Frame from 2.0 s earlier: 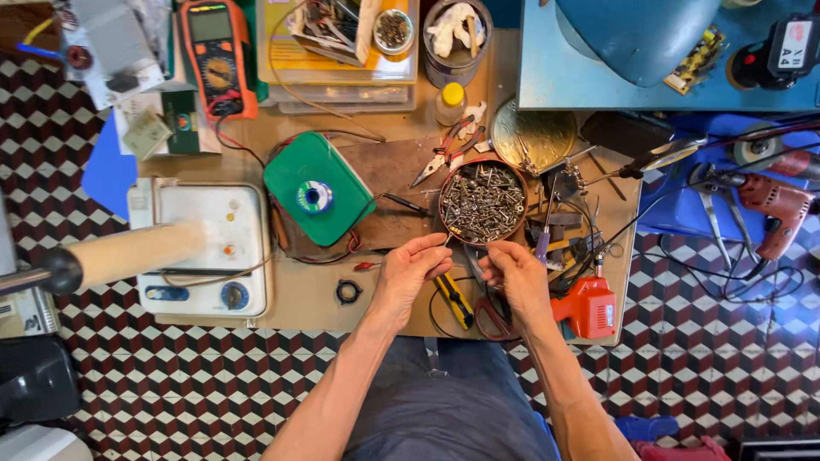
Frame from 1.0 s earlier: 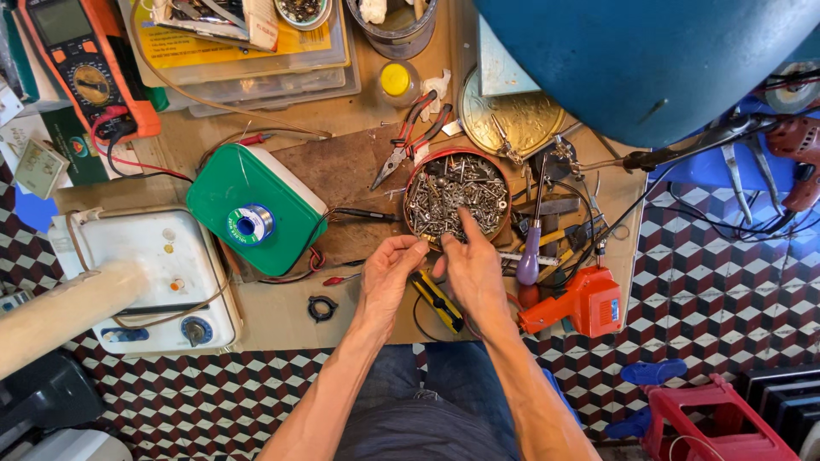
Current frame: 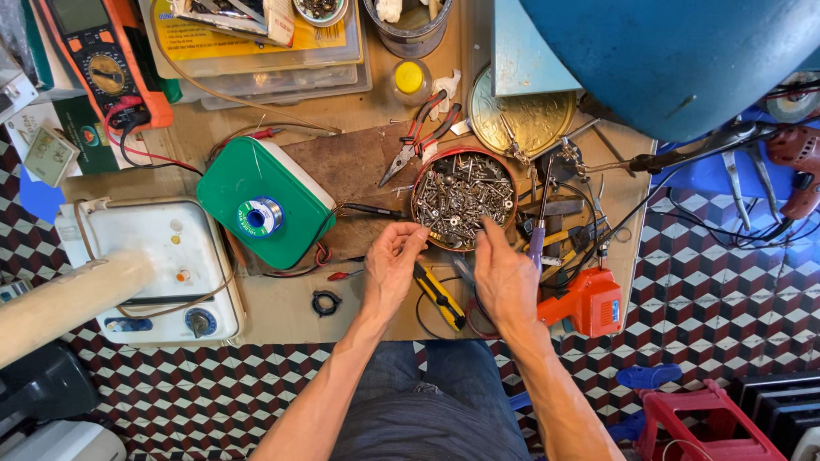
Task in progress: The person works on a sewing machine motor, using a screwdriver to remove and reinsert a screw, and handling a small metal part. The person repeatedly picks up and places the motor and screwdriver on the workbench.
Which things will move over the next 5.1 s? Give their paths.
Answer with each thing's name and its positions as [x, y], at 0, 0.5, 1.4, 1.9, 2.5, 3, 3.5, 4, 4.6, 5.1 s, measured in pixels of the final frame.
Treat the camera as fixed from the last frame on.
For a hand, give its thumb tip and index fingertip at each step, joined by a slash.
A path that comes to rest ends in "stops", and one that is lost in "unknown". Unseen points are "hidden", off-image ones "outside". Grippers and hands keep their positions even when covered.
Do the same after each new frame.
small thin screw with brass end: [428, 233] [430, 234] [427, 230] [427, 228] [426, 230] [424, 234] [417, 237] [401, 241] stops
left hand: [423, 232]/[423, 231] [421, 232]/[422, 229] [423, 233]/[424, 230] [425, 232]/[425, 232] [419, 231]/[420, 229] [412, 228]/[417, 228] [410, 235]/[410, 234] [402, 247]/[401, 245] [400, 251]/[400, 250] [401, 254]/[402, 253]
right hand: [477, 237]/[478, 216] [458, 245]/[469, 216] [494, 224]/[489, 204] [492, 226]/[485, 208] [449, 228]/[472, 211] [474, 206]/[485, 203] [442, 211]/[450, 195] [432, 183]/[441, 164] [452, 210]/[453, 190] [445, 203]/[449, 191]

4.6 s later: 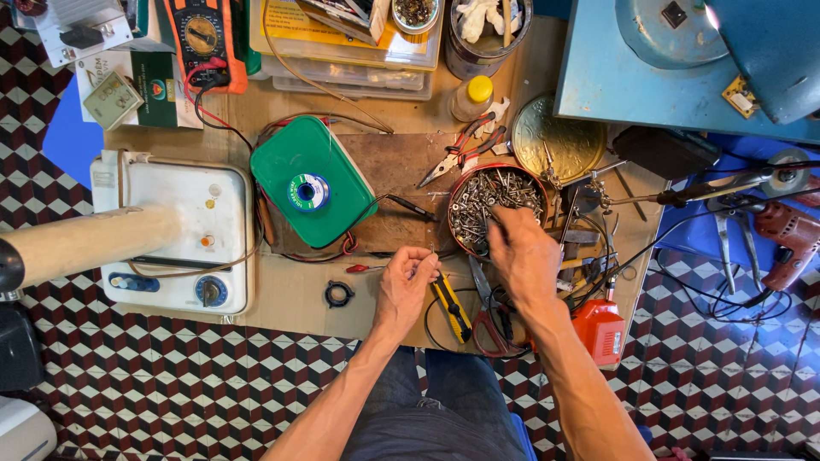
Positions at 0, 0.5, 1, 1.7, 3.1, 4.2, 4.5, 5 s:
right hand: [493, 225]/[497, 208] [486, 218]/[491, 208] [490, 214]/[469, 191] [494, 216]/[494, 207] [472, 244]/[475, 241] [494, 248]/[494, 242] [485, 236]/[490, 235] [476, 253]/[483, 250]

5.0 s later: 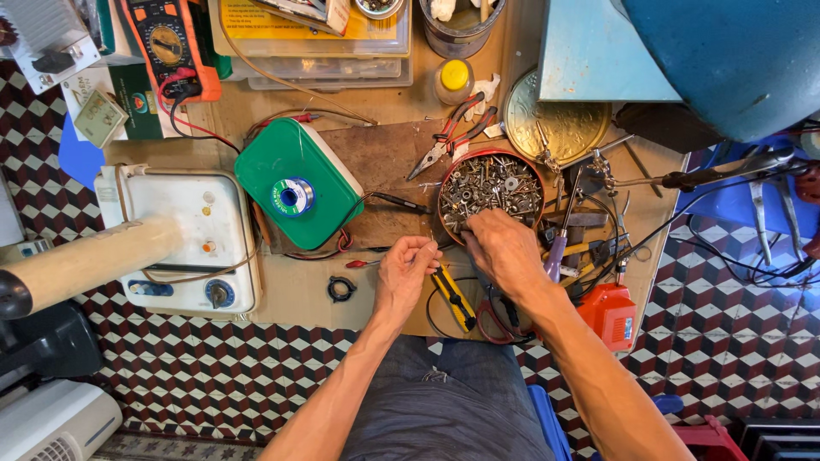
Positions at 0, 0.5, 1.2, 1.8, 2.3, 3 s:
small thin screw with brass end: [433, 237] [431, 237] [420, 240] [420, 240] [416, 240] [435, 223]
right hand: [470, 238]/[476, 234] [470, 235]/[475, 230] [469, 219]/[464, 199] [478, 215]/[474, 201] [472, 203]/[480, 205] [492, 213]/[494, 202]

